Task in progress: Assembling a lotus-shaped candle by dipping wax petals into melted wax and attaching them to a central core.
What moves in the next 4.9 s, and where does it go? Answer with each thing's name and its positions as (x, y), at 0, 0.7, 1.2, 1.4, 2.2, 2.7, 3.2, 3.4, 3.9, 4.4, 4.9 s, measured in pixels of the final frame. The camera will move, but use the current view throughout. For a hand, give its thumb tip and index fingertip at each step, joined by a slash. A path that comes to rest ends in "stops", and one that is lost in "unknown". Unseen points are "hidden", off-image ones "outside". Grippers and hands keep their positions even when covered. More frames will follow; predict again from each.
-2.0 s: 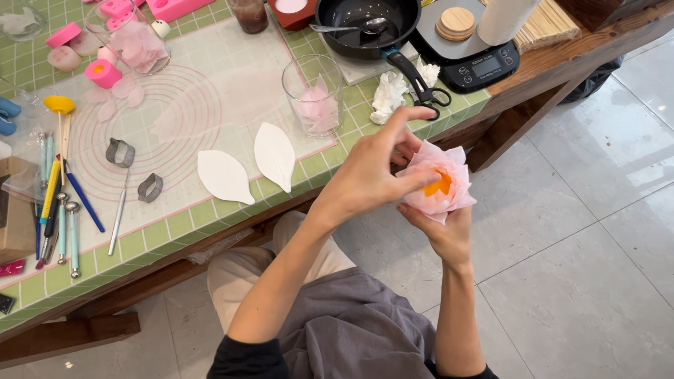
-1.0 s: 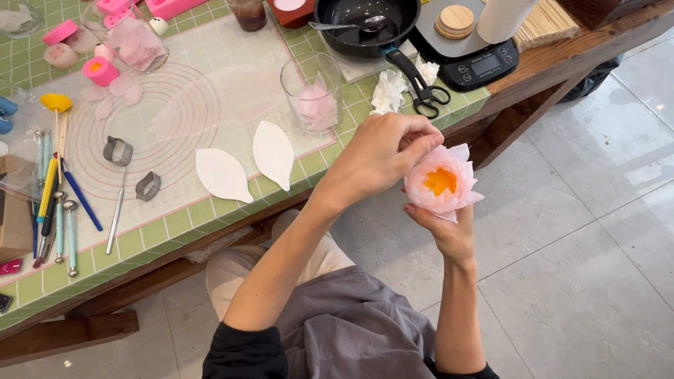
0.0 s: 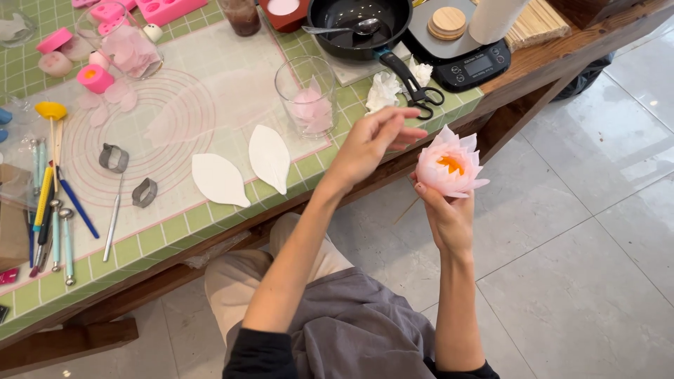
pink wax lotus flower with orange center on a stick: (451, 166) (468, 165) (455, 157) (451, 160) (462, 161) (478, 160) (472, 156) (466, 161) (451, 177) (441, 188) (435, 194)
thin pale pink wax petal: hidden hidden hidden hidden (352, 13) (359, 14) (365, 14) outside (367, 22) (414, 136) hidden
left hand: (401, 116)/(419, 114) (322, 81)/(328, 69) (317, 102)/(312, 101) (321, 104)/(316, 101) (347, 1)/outside (336, 25)/(339, 18) (360, 9)/(354, 3) outside (352, 14)/(350, 12) (405, 119)/(407, 116) (416, 161)/(405, 145)
right hand: (419, 187)/(431, 155) (435, 182)/(455, 150) (428, 181)/(445, 145) (422, 185)/(440, 145) (429, 179)/(448, 144) (447, 175)/(467, 144) (443, 176)/(459, 144) (433, 182)/(452, 145) (419, 204)/(455, 144) (409, 218)/(444, 148) (408, 224)/(429, 166)

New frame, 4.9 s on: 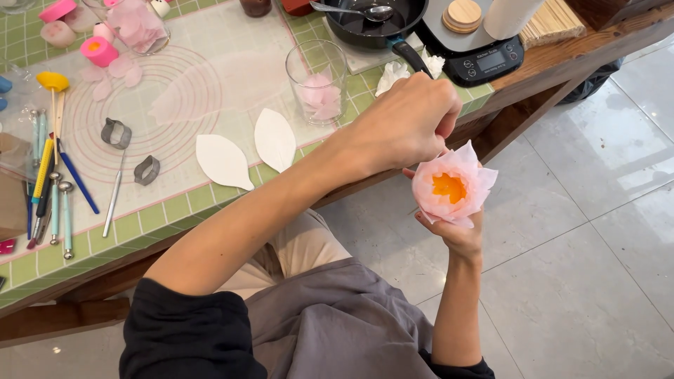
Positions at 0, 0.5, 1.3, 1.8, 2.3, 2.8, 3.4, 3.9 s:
left hand: (437, 152)/(427, 135) (430, 144)/(437, 141) (432, 147)/(437, 144) (442, 140)/(432, 142) (441, 138)/(431, 140) (433, 137)/(432, 135) (438, 143)/(430, 141) (434, 149)/(431, 143)
right hand: (420, 216)/(446, 159) (420, 220)/(434, 162) (419, 221)/(424, 169) stops

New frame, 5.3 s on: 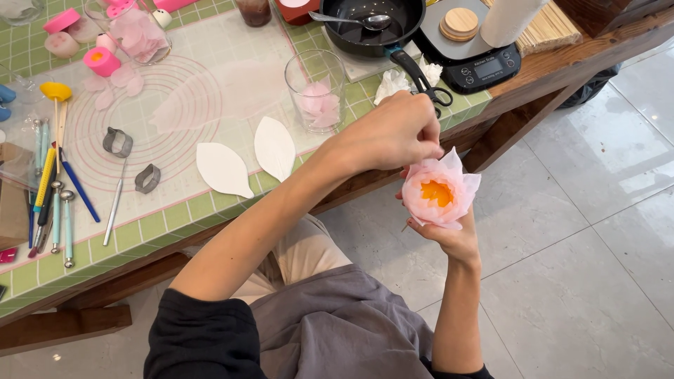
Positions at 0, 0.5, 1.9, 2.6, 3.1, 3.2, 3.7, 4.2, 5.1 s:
pink wax lotus flower with orange center on a stick: (438, 192) (439, 192) (440, 179) (431, 187) (433, 186) (433, 183) (425, 178) (416, 179) (402, 184)
left hand: (429, 153)/(425, 149) (433, 147)/(420, 154) (423, 225)/(416, 159) (413, 221)/(405, 173) (416, 215)/(397, 155) (413, 213)/(405, 162) (407, 208)/(405, 159) (401, 209)/(400, 163) (387, 212)/(380, 167)
right hand: (414, 224)/(418, 174) (412, 224)/(419, 176) (415, 215)/(430, 171) (408, 228)/(417, 186) (409, 225)/(421, 180) (408, 223)/(422, 177) (399, 213)/(412, 165) (389, 213)/(402, 161) (375, 224)/(384, 166)

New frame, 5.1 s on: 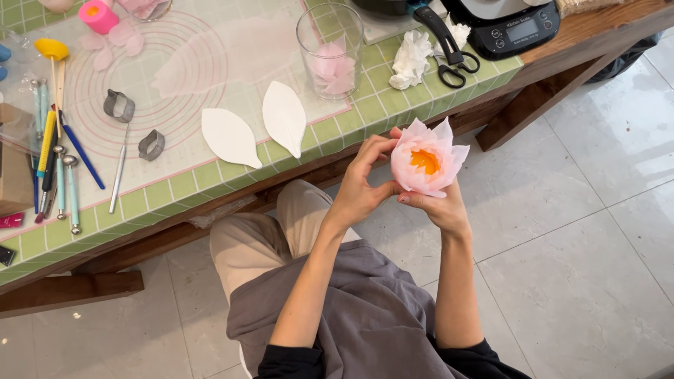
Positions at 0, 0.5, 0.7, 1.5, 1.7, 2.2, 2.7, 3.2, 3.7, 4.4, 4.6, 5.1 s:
pink wax lotus flower with orange center on a stick: (425, 160) (420, 172) (419, 169) (422, 172) (424, 171) (423, 176) (423, 179) (424, 182) (428, 177) (440, 142) (431, 144) (408, 181)
left hand: (407, 189)/(403, 142) (413, 128)/(424, 105) (422, 133)/(419, 126) (430, 136)/(417, 136) (437, 131)/(410, 141) (424, 136)/(420, 132) (452, 151)/(452, 146) (452, 152)/(453, 146) (445, 144)/(443, 138) (432, 200)/(431, 126) (431, 193)/(424, 127) (411, 194)/(399, 140)
right hand: (395, 202)/(407, 140) (404, 207)/(409, 162) (408, 206)/(410, 163) (411, 209)/(418, 162) (412, 208)/(419, 161) (414, 215)/(413, 165) (418, 220)/(408, 165) (423, 221)/(409, 160) (425, 216)/(410, 156) (436, 176)/(441, 140) (440, 181)/(436, 141) (451, 172)/(458, 126)

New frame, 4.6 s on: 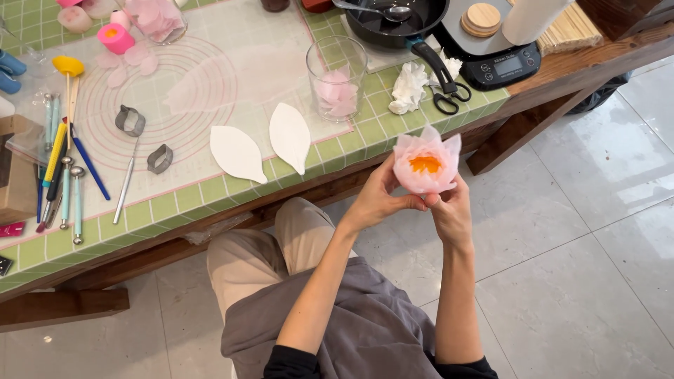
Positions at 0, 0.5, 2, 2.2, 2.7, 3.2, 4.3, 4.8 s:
pink wax lotus flower with orange center on a stick: (425, 163) (405, 197) (411, 218) (410, 219) (385, 205) (376, 183) (455, 168) (443, 183)
thin pale pink wax petal: hidden (432, 173) (440, 181) (440, 180) (449, 27) hidden hidden hidden
left hand: (426, 210)/(419, 147) (408, 210)/(397, 158) (421, 229)/(401, 186) (422, 233)/(402, 186) (406, 221)/(377, 175) (394, 202)/(365, 156) (424, 198)/(434, 137) (435, 145)/(437, 140)
right hand: (434, 198)/(430, 161) (445, 188)/(451, 146) (448, 182)/(439, 170) (450, 177)/(440, 164) (466, 24)/(465, 16) outside (420, 197)/(436, 159) (416, 215)/(433, 168)

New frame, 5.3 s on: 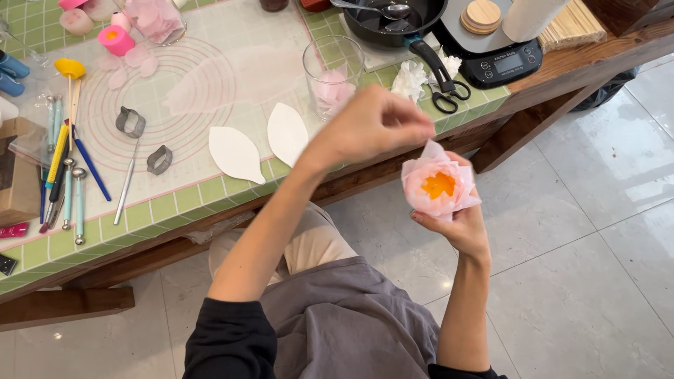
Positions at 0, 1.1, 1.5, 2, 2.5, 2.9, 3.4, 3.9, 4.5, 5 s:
pink wax lotus flower with orange center on a stick: (439, 184) (467, 167) (463, 162) (479, 160) (482, 160) (483, 157) (473, 163) (487, 168) (473, 189) (469, 189)
thin pale pink wax petal: hidden hidden (346, 7) (358, 5) (367, 3) (374, 2) (399, 5) (436, 123) (452, 140) (458, 151)
left hand: (424, 136)/(426, 135) (343, 80)/(340, 79) (340, 1)/(349, 0) outside (351, 2)/outside outside outside (433, 107)/(435, 100) (447, 125)/(452, 123) (454, 137)/(459, 132)
right hand: (413, 217)/(443, 157) (437, 195)/(452, 160) (438, 188)/(451, 152) (452, 181)/(466, 150) (456, 181)/(471, 150) (454, 178)/(468, 148) (429, 181)/(471, 144) (444, 183)/(476, 150) (415, 197)/(465, 146) (414, 199)/(443, 176)

